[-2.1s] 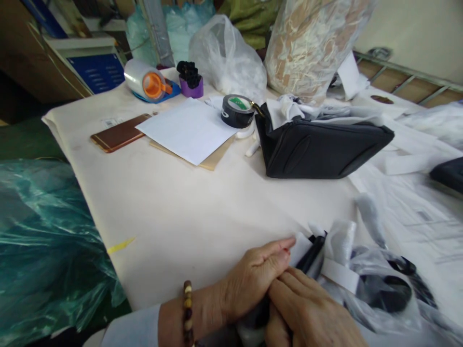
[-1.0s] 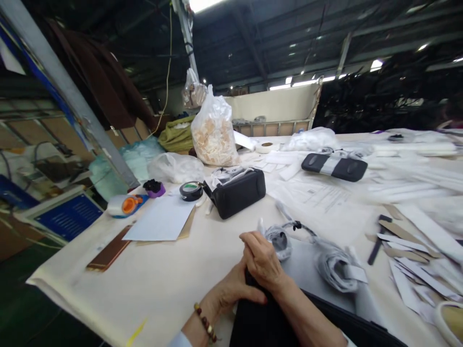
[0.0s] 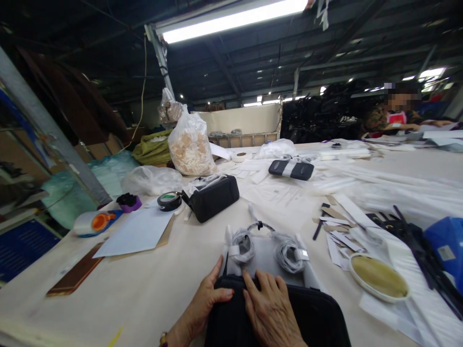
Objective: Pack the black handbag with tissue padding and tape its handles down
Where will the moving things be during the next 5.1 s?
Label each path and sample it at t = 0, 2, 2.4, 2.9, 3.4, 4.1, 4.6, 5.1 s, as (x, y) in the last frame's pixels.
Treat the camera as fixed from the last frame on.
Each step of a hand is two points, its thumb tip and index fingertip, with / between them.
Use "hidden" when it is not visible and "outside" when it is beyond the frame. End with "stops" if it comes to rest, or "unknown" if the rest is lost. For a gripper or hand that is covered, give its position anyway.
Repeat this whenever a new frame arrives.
black handbag with tissue-wrapped handles: (271, 294) (257, 269) (255, 260) (255, 256) (254, 257) (256, 259) stops
long white tissue strip: hidden (403, 258) (403, 258) (396, 258) (393, 254) (394, 248) (398, 252) (392, 243)
left hand: (232, 292)/(223, 259) (262, 236)/(266, 241) stops

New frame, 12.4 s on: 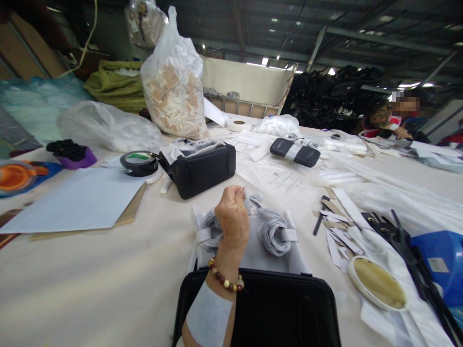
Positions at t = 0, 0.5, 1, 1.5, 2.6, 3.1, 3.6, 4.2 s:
long white tissue strip: hidden hidden hidden (249, 294) (251, 296) (249, 281) stops
left hand: (240, 190)/(243, 192) (249, 193)/(254, 193) (251, 195)/(254, 196) (253, 250)/(262, 251) (252, 277)/(258, 284) (241, 294)/(245, 274) (233, 300)/(250, 273) (245, 299)/(253, 289)

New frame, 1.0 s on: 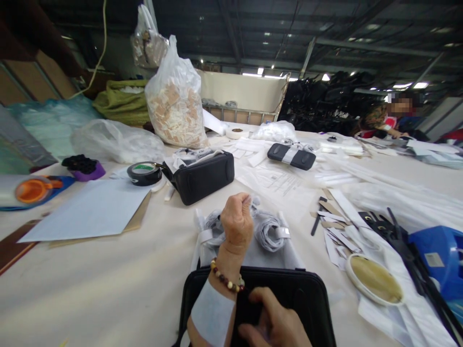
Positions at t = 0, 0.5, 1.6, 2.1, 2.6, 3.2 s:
long white tissue strip: hidden (248, 290) (251, 292) (248, 279) stops
left hand: (246, 198)/(250, 199) (249, 248)/(258, 249) (251, 275)/(256, 282) (241, 291)/(244, 272) (234, 297)/(249, 271) (244, 296)/(253, 287)
right hand: (247, 334)/(246, 305) (242, 308)/(243, 289) (268, 291)/(261, 272) (266, 284)/(251, 283) (267, 297)/(251, 305) (272, 305)/(255, 309)

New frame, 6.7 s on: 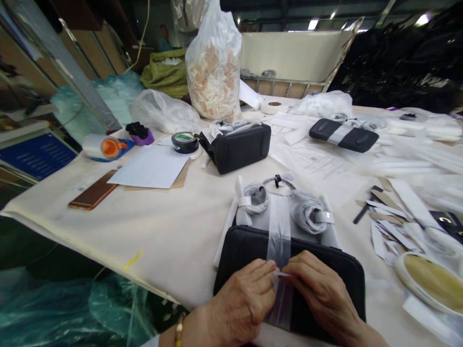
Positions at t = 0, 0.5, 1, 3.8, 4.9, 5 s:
long white tissue strip: (279, 260) (278, 250) (277, 248) (276, 251) stops
small piece of clear tape: hidden hidden hidden (318, 299) (278, 244) (278, 245)
left hand: (273, 300)/(278, 295) (272, 295)/(276, 291) (276, 294)/(284, 280) (277, 293)/(283, 273) stops
right hand: (286, 269)/(282, 280) (281, 254)/(278, 264) (280, 253)/(277, 262) (324, 282)/(333, 302) (281, 236)/(283, 223) (281, 230)/(285, 221)

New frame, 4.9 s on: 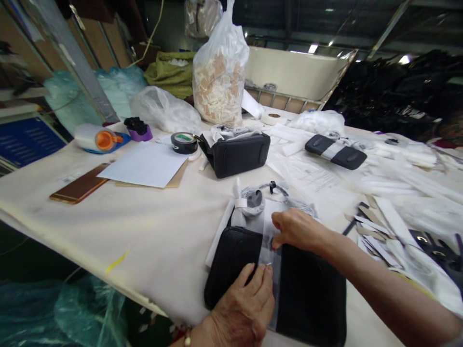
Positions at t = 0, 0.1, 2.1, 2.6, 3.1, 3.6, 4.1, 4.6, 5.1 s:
small piece of clear tape: hidden hidden outside outside (402, 329) (270, 268) (289, 285) (289, 298) (299, 317)
right hand: (274, 245)/(276, 232) (274, 239)/(278, 230) outside outside unknown

